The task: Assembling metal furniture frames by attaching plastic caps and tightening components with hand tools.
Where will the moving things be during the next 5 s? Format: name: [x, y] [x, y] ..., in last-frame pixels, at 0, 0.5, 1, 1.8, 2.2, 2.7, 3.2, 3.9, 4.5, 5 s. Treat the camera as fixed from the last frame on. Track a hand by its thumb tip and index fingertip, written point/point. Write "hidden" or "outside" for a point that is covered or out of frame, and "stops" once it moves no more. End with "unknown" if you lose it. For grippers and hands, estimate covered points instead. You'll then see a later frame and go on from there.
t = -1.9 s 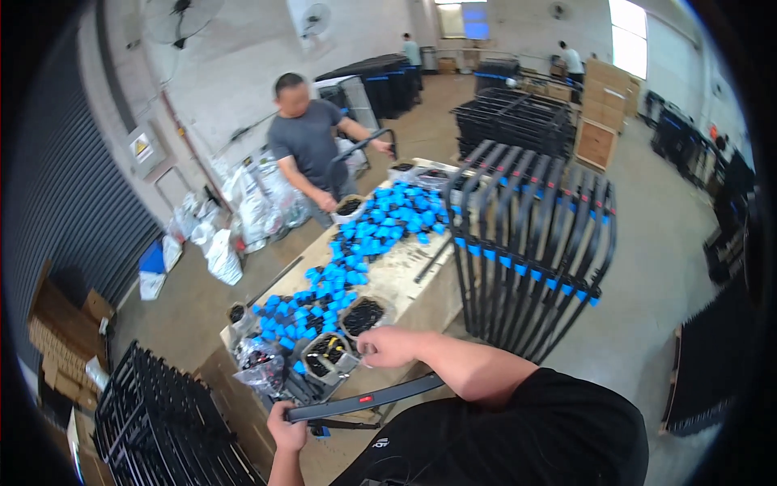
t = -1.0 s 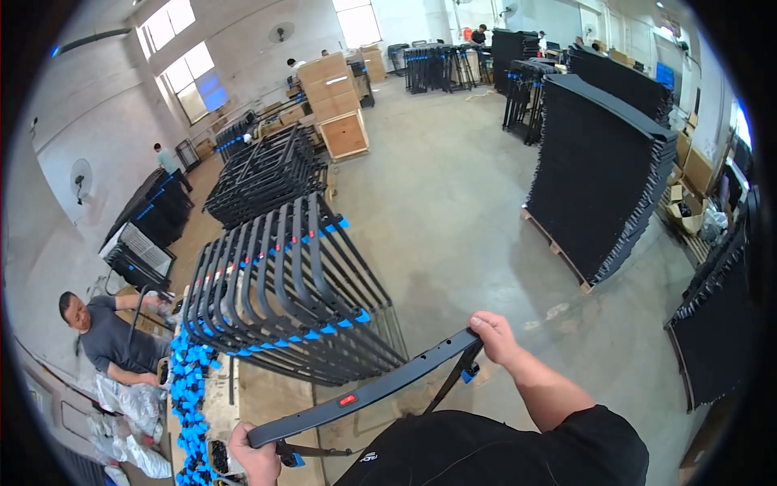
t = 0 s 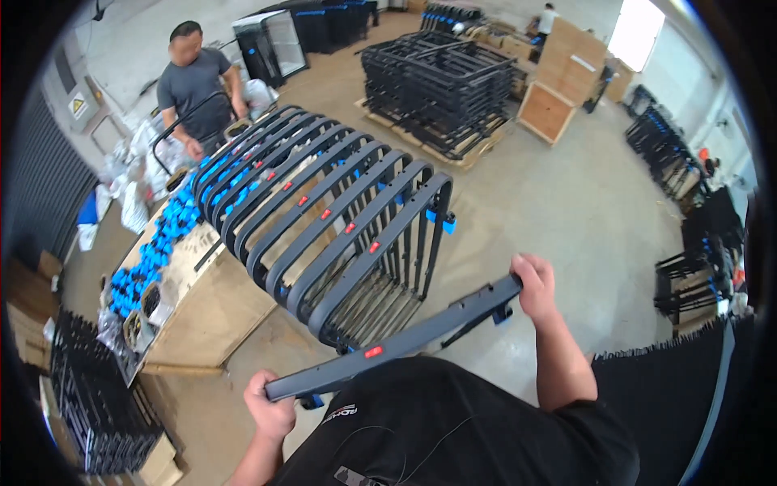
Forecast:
black metal frame with blue clips and red insert: [388, 347] [412, 276] [401, 257] [381, 277] stops
left hand: [285, 389]/[279, 393] [352, 357]/[346, 368] [348, 344]/[333, 339] [328, 410]/[323, 415] [345, 485]/outside [276, 473]/[279, 471] outside outside [137, 436]/[140, 437] [77, 404]/[77, 404]
right hand: [515, 260]/[517, 282] [459, 186]/[457, 199] [452, 172]/[448, 185] unknown

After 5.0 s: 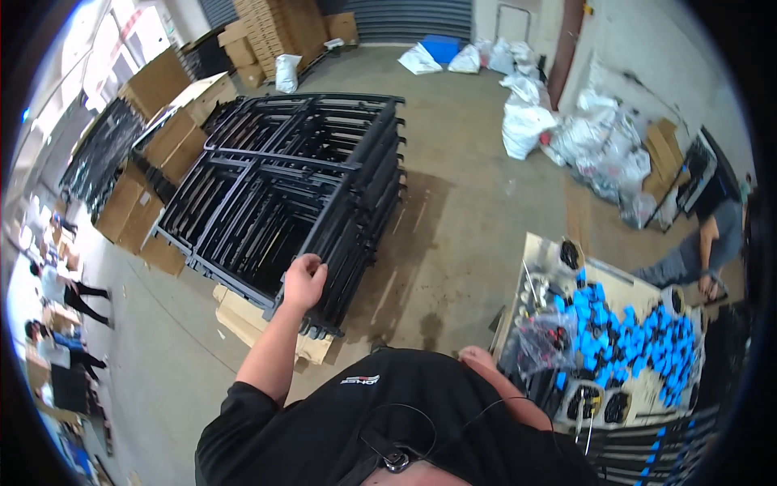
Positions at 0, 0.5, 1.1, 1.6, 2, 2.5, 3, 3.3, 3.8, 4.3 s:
plain black metal frame: [303, 128] [303, 128] [305, 138] [300, 134] [296, 116] [278, 98] [255, 108] [260, 96] [354, 14] hidden
left hand: [324, 269]/[319, 263] [315, 268]/[302, 261] [310, 239]/[293, 245] [358, 254]/[354, 263] [280, 156]/[279, 163] [303, 171]/[311, 176] [315, 191]/[321, 197] [327, 189]/[332, 196] [315, 184]/[319, 190] [337, 331]/[335, 320]
right hand: [460, 355]/[457, 357] [429, 266]/[431, 271] [398, 114]/[400, 123] [392, 92]/[393, 100] [363, 58]/[369, 64] [320, 44]/[322, 44] [263, 65]/[267, 64] [293, 67]/[310, 69] [636, 328]/[647, 279] unknown

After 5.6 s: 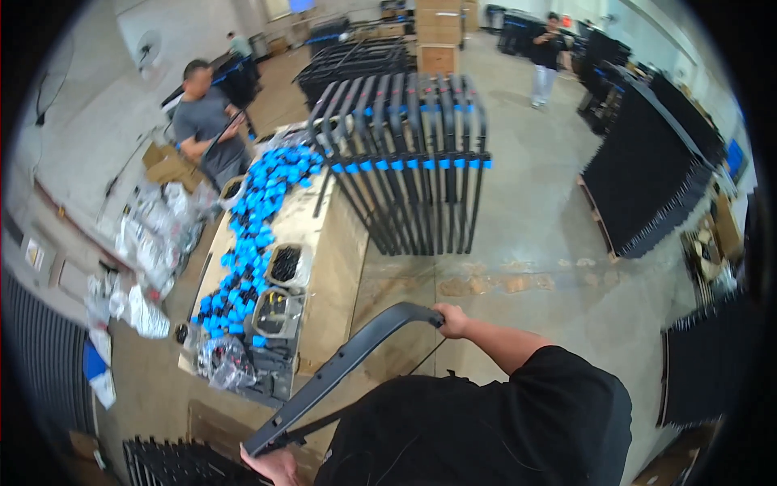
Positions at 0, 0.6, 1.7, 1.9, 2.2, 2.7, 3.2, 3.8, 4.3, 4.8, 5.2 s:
plain black metal frame: [340, 364] [341, 350] [259, 286] [258, 279] [263, 272] [265, 270] [264, 275] [268, 291] [267, 289] [266, 282] [265, 279]
left hand: [241, 443]/[256, 440] [246, 425]/[261, 416] [226, 363]/[228, 372] [224, 350]/[227, 363] [237, 317]/[235, 327] [250, 308]/[241, 326] [248, 313]/[234, 326] [225, 327]/[228, 340] [226, 322]/[228, 335] [230, 319]/[231, 331] [231, 316]/[232, 329]
right hand: [435, 323]/[436, 318] [385, 277]/[386, 276] [288, 221]/[284, 209] [331, 232]/[325, 221] [409, 267]/[412, 262] [358, 257]/[361, 253] [297, 265]/[290, 263] [297, 275]/[293, 277] [292, 269]/[289, 269] [291, 259]/[288, 260] [287, 249]/[289, 248]

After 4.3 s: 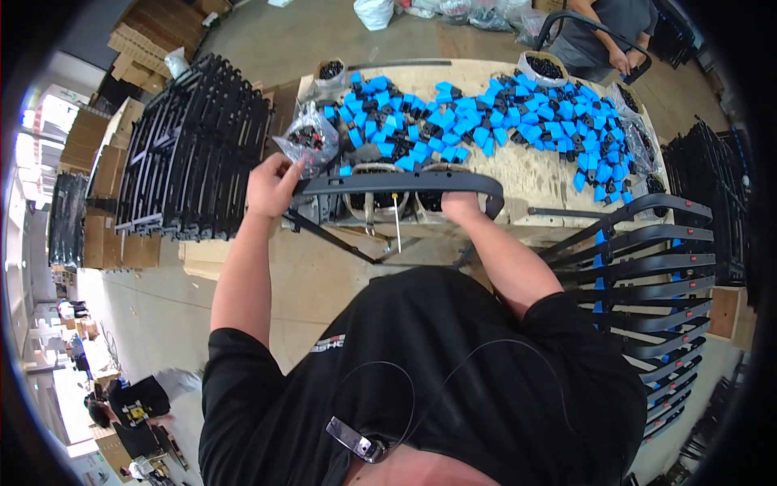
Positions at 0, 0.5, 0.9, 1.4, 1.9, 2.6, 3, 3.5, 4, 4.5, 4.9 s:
handful of small black screws: hidden [456, 199] [458, 207] [427, 228] [410, 222] [421, 233] hidden hidden hidden hidden hidden
left hand: [301, 166]/[291, 172] [305, 170]/[297, 174] [306, 172]/[298, 175] [316, 209]/[305, 205] [398, 229]/[401, 224] [408, 240]/[396, 244] [362, 198]/[361, 196] [373, 197]/[370, 188] [374, 204]/[367, 195] [373, 200]/[368, 196] [378, 205]/[370, 200]
right hand: [445, 190]/[446, 183] [456, 187]/[454, 183] [460, 186]/[462, 189] [427, 200]/[424, 211] [411, 188]/[404, 199] [416, 219]/[412, 231] [498, 282]/[493, 276] [501, 312]/[499, 312] [494, 306]/[496, 307] [489, 283]/[488, 295] [494, 283]/[495, 292]

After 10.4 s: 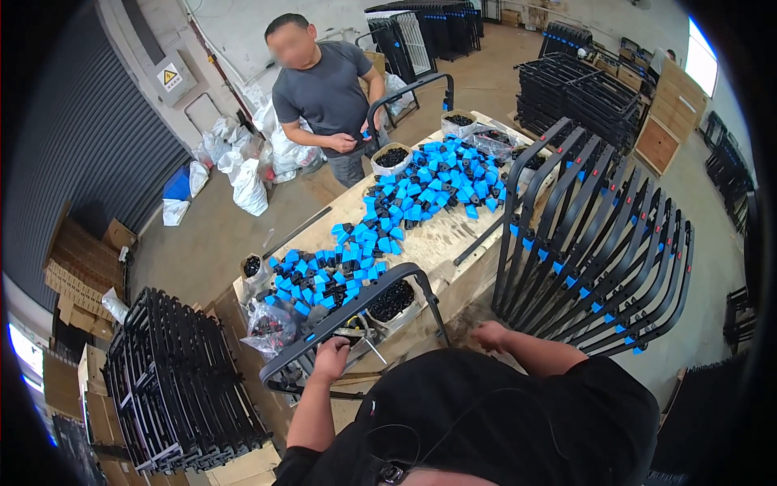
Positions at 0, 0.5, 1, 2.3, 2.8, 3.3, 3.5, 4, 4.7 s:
handful of small black screws: hidden [436, 331] [450, 335] hidden hidden hidden hidden hidden [433, 348]
blue and black plastic clip: hidden hidden hidden hidden [424, 238] [418, 242] [424, 253] [443, 319] hidden
left hand: [348, 349]/[347, 345] [412, 343]/[405, 328] [328, 304]/[324, 305] [323, 305]/[318, 311] [324, 310]/[318, 315] [324, 313]/[319, 317] [324, 308]/[319, 313] [425, 312]/[427, 313] [439, 357]/[430, 347]
right hand: [469, 335]/[474, 343] [421, 318]/[426, 330] [442, 328]/[440, 333] [413, 214]/[417, 216] [422, 251]/[421, 249] [422, 247]/[427, 243] [424, 250]/[431, 256] [437, 317]/[441, 310] [428, 323]/[415, 342]

